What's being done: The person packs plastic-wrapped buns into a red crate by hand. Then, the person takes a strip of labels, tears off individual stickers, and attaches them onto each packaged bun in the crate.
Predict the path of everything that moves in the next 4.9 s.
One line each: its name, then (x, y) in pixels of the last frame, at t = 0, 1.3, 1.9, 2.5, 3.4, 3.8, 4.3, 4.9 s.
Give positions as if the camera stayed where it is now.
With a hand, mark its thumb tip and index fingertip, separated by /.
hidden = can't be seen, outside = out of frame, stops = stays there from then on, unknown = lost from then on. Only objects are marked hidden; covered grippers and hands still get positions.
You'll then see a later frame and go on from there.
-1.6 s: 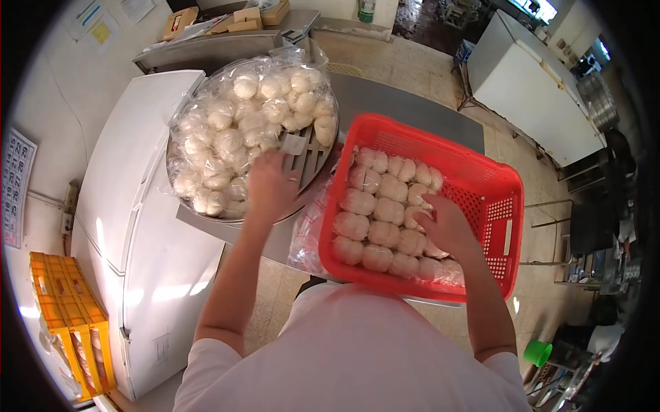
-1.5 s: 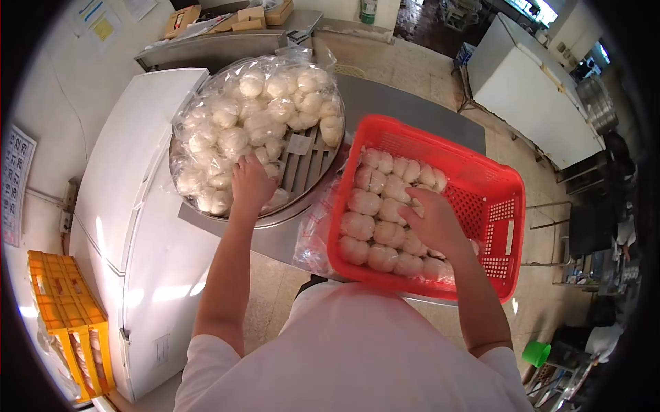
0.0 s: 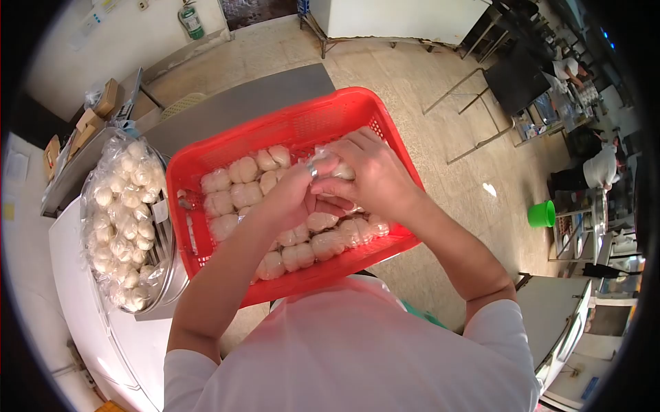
plastic-wrapped white bun: (336, 171) (362, 203) (350, 207) hidden hidden (346, 206) stops
plastic-wrapped white bun: hidden hidden hidden hidden (121, 224) (214, 289) (281, 277) (313, 195)
left hand: (328, 157)/(350, 166) (351, 216)/(348, 194) (335, 199)/(336, 199) (250, 228)/(254, 214) (107, 225)/(108, 219) (193, 266)/(189, 247) (276, 245)/(291, 244) (285, 233)/(281, 210)
right hand: (328, 189)/(327, 146) (374, 201)/(372, 196) (361, 195)/(351, 192) (324, 213)/(303, 209) (267, 225)/(266, 206) (202, 279)/(187, 259) (279, 277)/(258, 256) (298, 184)/(308, 185)

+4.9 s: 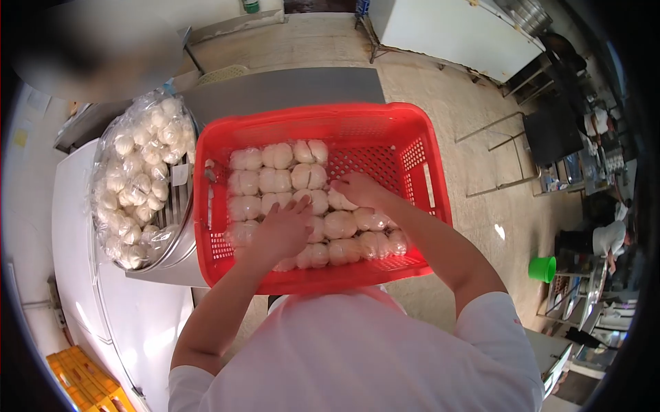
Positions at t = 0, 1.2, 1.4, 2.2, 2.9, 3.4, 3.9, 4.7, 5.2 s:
plastic-wrapped white bun: hidden (124, 201) (132, 188) (314, 254) (334, 174) (329, 174) (335, 173) (344, 171) (344, 171)
plastic-wrapped white bun: hidden hidden hidden hidden hidden hidden hidden (213, 267) (309, 242)
left hand: (308, 231)/(309, 206) (136, 180)/(131, 178) (130, 184)/(127, 178) (303, 224)/(322, 229) (310, 183)/(312, 164) (296, 204)/(291, 189) (119, 219)/(100, 217) (222, 267)/(205, 212) (308, 226)/(313, 232)
right hand: (331, 184)/(340, 187) (260, 184)/(271, 169) (232, 200)/(241, 176) (310, 267)/(304, 232) (329, 158)/(337, 165) (314, 152)/(323, 164) (309, 161)/(324, 142) (197, 229)/(204, 223) (297, 251)/(293, 221)

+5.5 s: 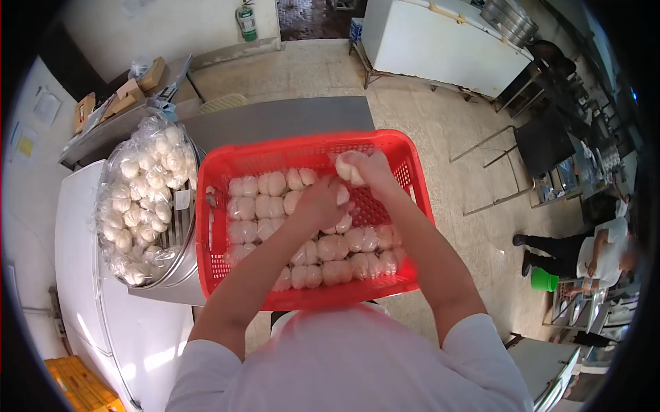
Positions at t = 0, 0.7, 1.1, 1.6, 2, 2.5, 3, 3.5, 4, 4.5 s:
plastic-wrapped white bun: (351, 167) (337, 174) (328, 178) stops
plastic-wrapped white bun: (170, 257) (170, 257) (170, 257) (170, 257) (170, 257) (155, 253) (183, 252) (292, 239) (364, 214) (359, 216)
left hand: (349, 204)/(336, 179) (347, 222)/(335, 191) (345, 225)/(333, 192) (300, 248)/(290, 221) (226, 267)/(214, 239) (133, 252)/(132, 246) (159, 264)/(152, 207) (276, 223)/(301, 225) (293, 240)/(297, 228) (253, 248)/(255, 235)
right hand: (345, 156)/(351, 157) (330, 174)/(344, 168) (333, 169)/(340, 177) (324, 169)/(333, 172) (317, 180)/(331, 172) (211, 218)/(213, 186) (155, 232)/(158, 230) (287, 257)/(282, 213) (348, 204)/(361, 208) (331, 207)/(353, 192)

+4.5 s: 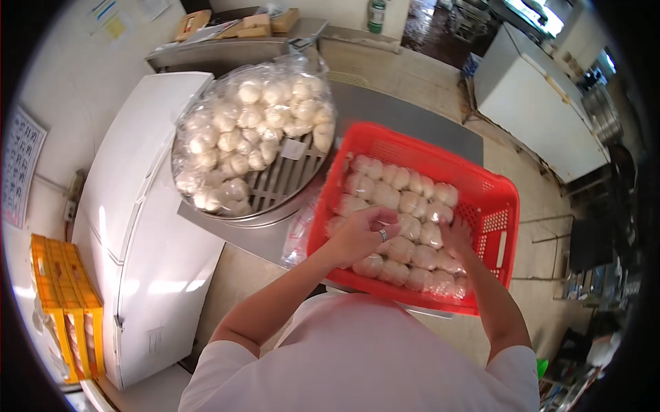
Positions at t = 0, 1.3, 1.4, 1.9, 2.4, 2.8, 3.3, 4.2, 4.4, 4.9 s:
plastic-wrapped white bun: hidden (334, 223) (352, 224) (473, 202) (456, 218) (460, 217) stops
plastic-wrapped white bun: hidden hidden hidden hidden hidden (232, 189) (226, 188) (252, 195) (243, 198) (269, 192)
left hand: (396, 230)/(395, 218) (334, 241)/(322, 185) (372, 248)/(362, 200) (439, 238)/(440, 239) (423, 251)/(424, 247) (379, 237)/(381, 223) (230, 194)/(225, 190) (235, 157)/(238, 163) (225, 169)/(231, 176) (308, 210)/(299, 173)
right hand: (440, 221)/(456, 217) (336, 192)/(331, 184) (354, 200)/(354, 182) (473, 199)/(484, 190) (460, 201)/(463, 208) (441, 203)/(457, 203) (364, 191)/(375, 177) (259, 179)/(267, 179) (258, 182)/(265, 181) (283, 169)/(285, 167)

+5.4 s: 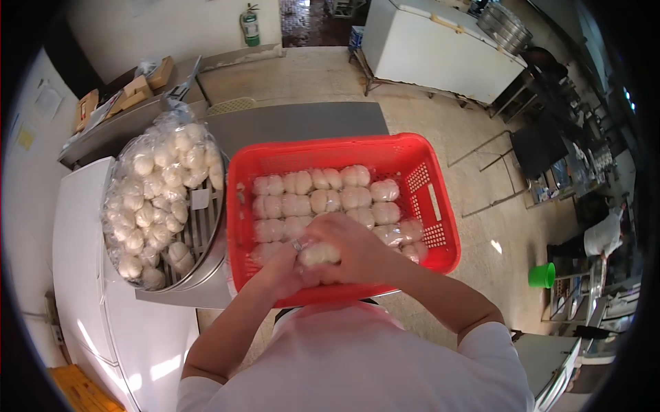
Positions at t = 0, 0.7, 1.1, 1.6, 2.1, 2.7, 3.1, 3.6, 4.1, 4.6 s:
plastic-wrapped white bun: (320, 253) (384, 171) stops
plastic-wrapped white bun: (180, 257) (180, 257) (180, 257) (180, 257) (180, 257) (172, 253) (223, 241) (305, 236) (405, 193) (436, 171)
left hand: (307, 229)/(328, 234) (348, 210)/(348, 205) (346, 212)/(346, 207) (352, 215)/(350, 210) (301, 220)/(292, 203) (145, 256)/(149, 246) (182, 233)/(207, 212) (316, 242)/(314, 225) (410, 197)/(407, 185) (406, 215)/(404, 208)
right hand: (318, 265)/(308, 232) (382, 161)/(397, 168) (376, 167)/(392, 169) (374, 171)/(388, 166) (372, 174)/(390, 175) (216, 229)/(211, 186) (199, 211)/(202, 217) (300, 198)/(292, 203) (409, 188)/(407, 176) (428, 184)/(436, 171)

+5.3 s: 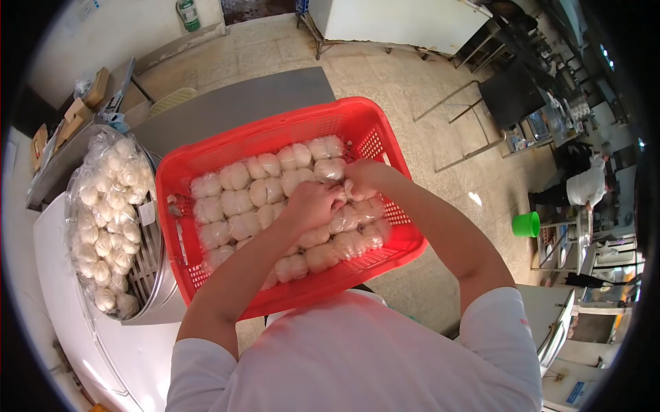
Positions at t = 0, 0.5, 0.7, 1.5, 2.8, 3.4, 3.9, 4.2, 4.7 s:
plastic-wrapped white bun: hidden hidden hidden (108, 252) (218, 257) (304, 246) (409, 137) (358, 147) (352, 166)
left hand: (339, 204)/(340, 193) (332, 209)/(335, 195) (331, 229)/(336, 215) (118, 243)/(100, 242) (207, 279)/(227, 225) (291, 239)/(310, 234) (363, 170)/(360, 166) (343, 169)/(337, 168) (338, 176)/(335, 163)
right hand: (361, 195)/(358, 184) (351, 188)/(357, 182) (340, 157)/(349, 146) (239, 183)/(244, 154) (200, 224)/(205, 219) (309, 270)/(304, 219) (411, 126)/(405, 125) (357, 155)/(361, 142) (351, 161)/(350, 154)

